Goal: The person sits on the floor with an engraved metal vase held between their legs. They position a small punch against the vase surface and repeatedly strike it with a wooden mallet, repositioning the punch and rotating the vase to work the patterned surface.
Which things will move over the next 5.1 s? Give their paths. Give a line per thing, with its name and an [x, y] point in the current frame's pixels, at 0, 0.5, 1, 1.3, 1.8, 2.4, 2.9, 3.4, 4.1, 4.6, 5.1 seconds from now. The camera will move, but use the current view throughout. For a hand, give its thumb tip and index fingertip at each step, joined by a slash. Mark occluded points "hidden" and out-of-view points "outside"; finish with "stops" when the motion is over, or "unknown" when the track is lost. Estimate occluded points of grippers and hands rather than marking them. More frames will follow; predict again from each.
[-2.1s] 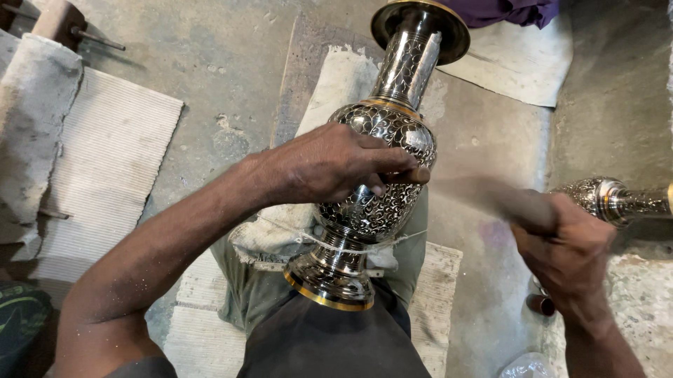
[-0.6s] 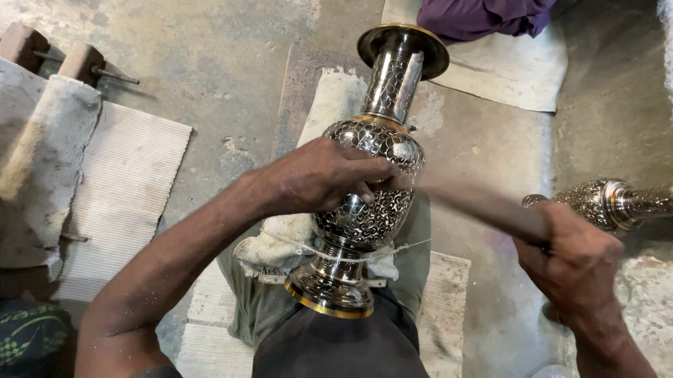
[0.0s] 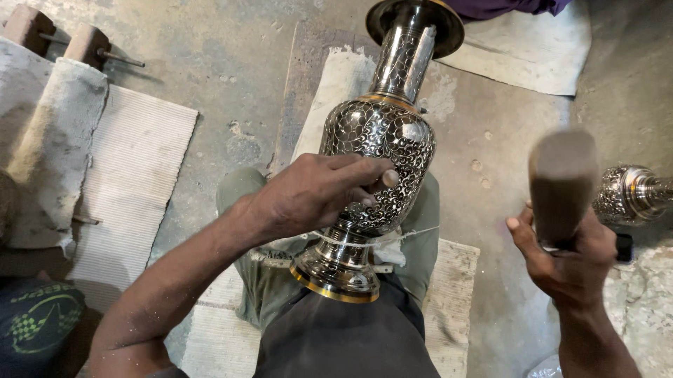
wooden mallet stick: [560, 189] [598, 233] [565, 214] [574, 218] [508, 206] [503, 211] [599, 206] [499, 216] [523, 223] [512, 202] [520, 204]
small metal punch: [384, 182] [401, 190] [404, 190] [408, 185] [402, 184] [405, 188] [414, 192] [405, 195] [420, 196] [415, 179] [407, 187]
left hand: [368, 194]/[395, 169] [353, 199]/[405, 186] [356, 198]/[402, 183] [365, 190]/[406, 177] [375, 193]/[412, 176] [389, 193]/[419, 180] [384, 190]/[427, 183] [396, 186]/[432, 186] [396, 189]/[432, 184] [384, 181]/[422, 170] [382, 200]/[408, 173]
right hand: [513, 222]/[532, 212] [516, 225]/[524, 220] [533, 228]/[544, 215] [536, 226]/[549, 213] [538, 232]/[556, 219] [529, 233]/[543, 216] [527, 223]/[539, 217] [526, 231]/[541, 216] [535, 236]/[551, 227] [544, 235]/[560, 221] [544, 231]/[568, 205]

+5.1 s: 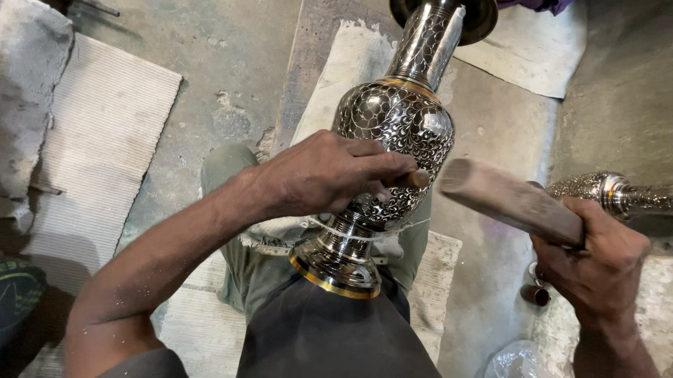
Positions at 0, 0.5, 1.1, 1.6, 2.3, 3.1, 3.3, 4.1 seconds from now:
wooden mallet stick: [512, 203] [524, 206] [614, 211] [568, 211] [568, 212] [512, 206] [510, 207] [519, 206]
left hand: [383, 190]/[413, 165] [390, 191]/[411, 165] [387, 187]/[417, 167] [382, 189]/[415, 167] [397, 194]/[423, 172] [392, 181]/[426, 179] [381, 181]/[423, 169] [393, 186]/[421, 163]
right hand: [533, 231]/[559, 208] [540, 226]/[553, 205] [544, 225]/[568, 208] [539, 226]/[560, 212] [545, 225]/[562, 215] [547, 226]/[566, 213] [549, 228]/[571, 217] [538, 224]/[565, 200]

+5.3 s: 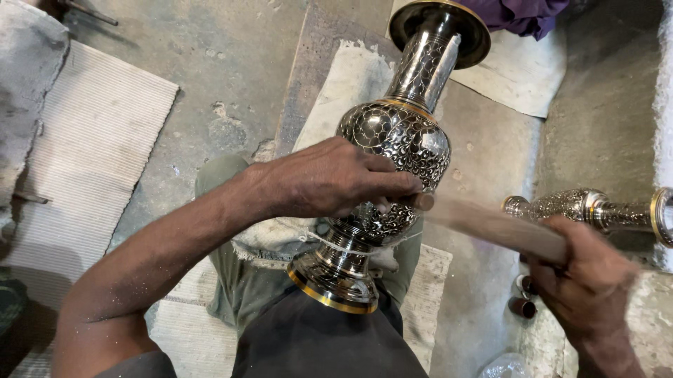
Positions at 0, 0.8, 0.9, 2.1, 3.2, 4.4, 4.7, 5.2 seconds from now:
wooden mallet stick: [498, 229] [561, 213] [490, 208] [566, 156] [470, 190] [469, 165] [504, 142] [583, 139]
small metal punch: [413, 200] [414, 184] [401, 170] [379, 177] [367, 181] [353, 180] [353, 181] [359, 184]
left hand: [378, 195]/[420, 187] [375, 186]/[420, 179] [383, 185]/[410, 168] [351, 192]/[384, 161] [356, 194]/[380, 170] [358, 198]/[355, 164] [358, 197]/[358, 162] [356, 199]/[364, 166]
right hand: [529, 244]/[551, 227] [529, 249]/[548, 213] [527, 250]/[545, 213] [539, 219]/[565, 178] [545, 228]/[558, 182] [559, 213]/[549, 152] [551, 217]/[540, 160] [550, 227]/[545, 171]

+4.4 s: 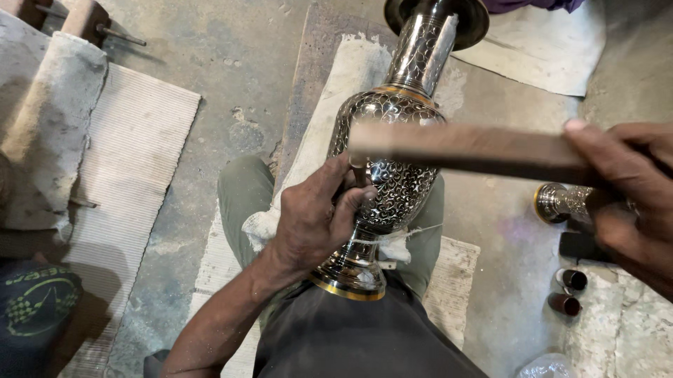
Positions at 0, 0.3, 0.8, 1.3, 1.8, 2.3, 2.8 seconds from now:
wooden mallet stick: [484, 150] [521, 123] [608, 112] [605, 113] [480, 174] [504, 181] [577, 160]
small metal punch: [360, 171] [360, 172] [366, 175] [369, 178] [366, 184] [367, 195] [368, 191]
left hand: [366, 189]/[360, 155] [366, 189]/[362, 153] [365, 190]/[369, 157] [360, 193]/[368, 155] [349, 194]/[368, 155] [354, 203]/[370, 171] [352, 203]/[367, 168]
right hand: [588, 195]/[569, 129] [579, 200]/[562, 139] [577, 211]/[566, 150] [583, 223]/[559, 170] [579, 212]/[585, 150] [581, 224]/[600, 167] [567, 220]/[575, 172]

